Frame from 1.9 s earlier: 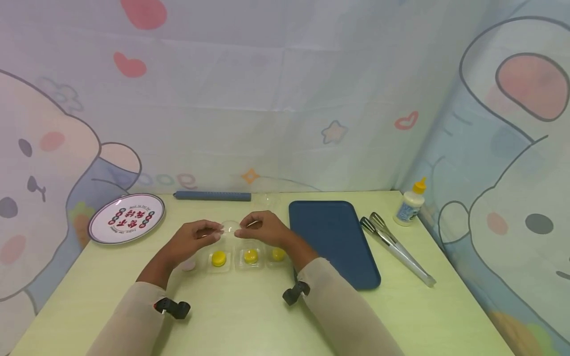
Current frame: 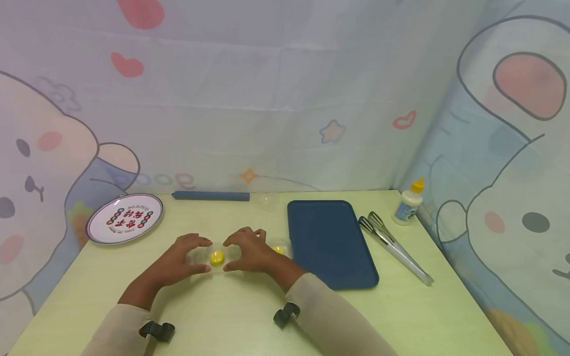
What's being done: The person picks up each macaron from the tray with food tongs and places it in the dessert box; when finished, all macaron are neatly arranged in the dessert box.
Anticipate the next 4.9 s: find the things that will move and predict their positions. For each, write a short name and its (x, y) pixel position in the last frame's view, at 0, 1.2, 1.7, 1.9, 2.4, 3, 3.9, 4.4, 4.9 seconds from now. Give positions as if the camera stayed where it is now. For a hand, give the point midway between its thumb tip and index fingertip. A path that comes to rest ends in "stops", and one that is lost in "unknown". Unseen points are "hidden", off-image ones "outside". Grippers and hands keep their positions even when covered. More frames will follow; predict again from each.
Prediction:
left hand: (214, 251) (221, 241) (233, 222) (236, 217) (241, 207) (251, 199) (261, 201) (260, 197) (251, 197)
right hand: (226, 253) (231, 243) (247, 225) (252, 219) (262, 211) (269, 202) stops

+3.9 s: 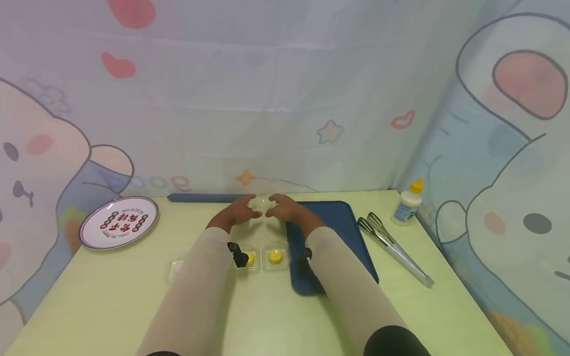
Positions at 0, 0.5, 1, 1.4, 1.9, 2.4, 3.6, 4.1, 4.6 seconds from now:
clear plastic dome lid: (261, 203) (262, 202) (258, 207) (257, 210) (253, 214) (248, 218) (209, 240) (191, 249) (180, 258)
left hand: (259, 202) (258, 199) (249, 199) (248, 206) (244, 209) (240, 214) (206, 236) (190, 244) (180, 252)
right hand: (267, 204) (268, 202) (269, 206) (268, 207) (262, 211) (256, 214) (220, 237) (203, 246) (193, 253)

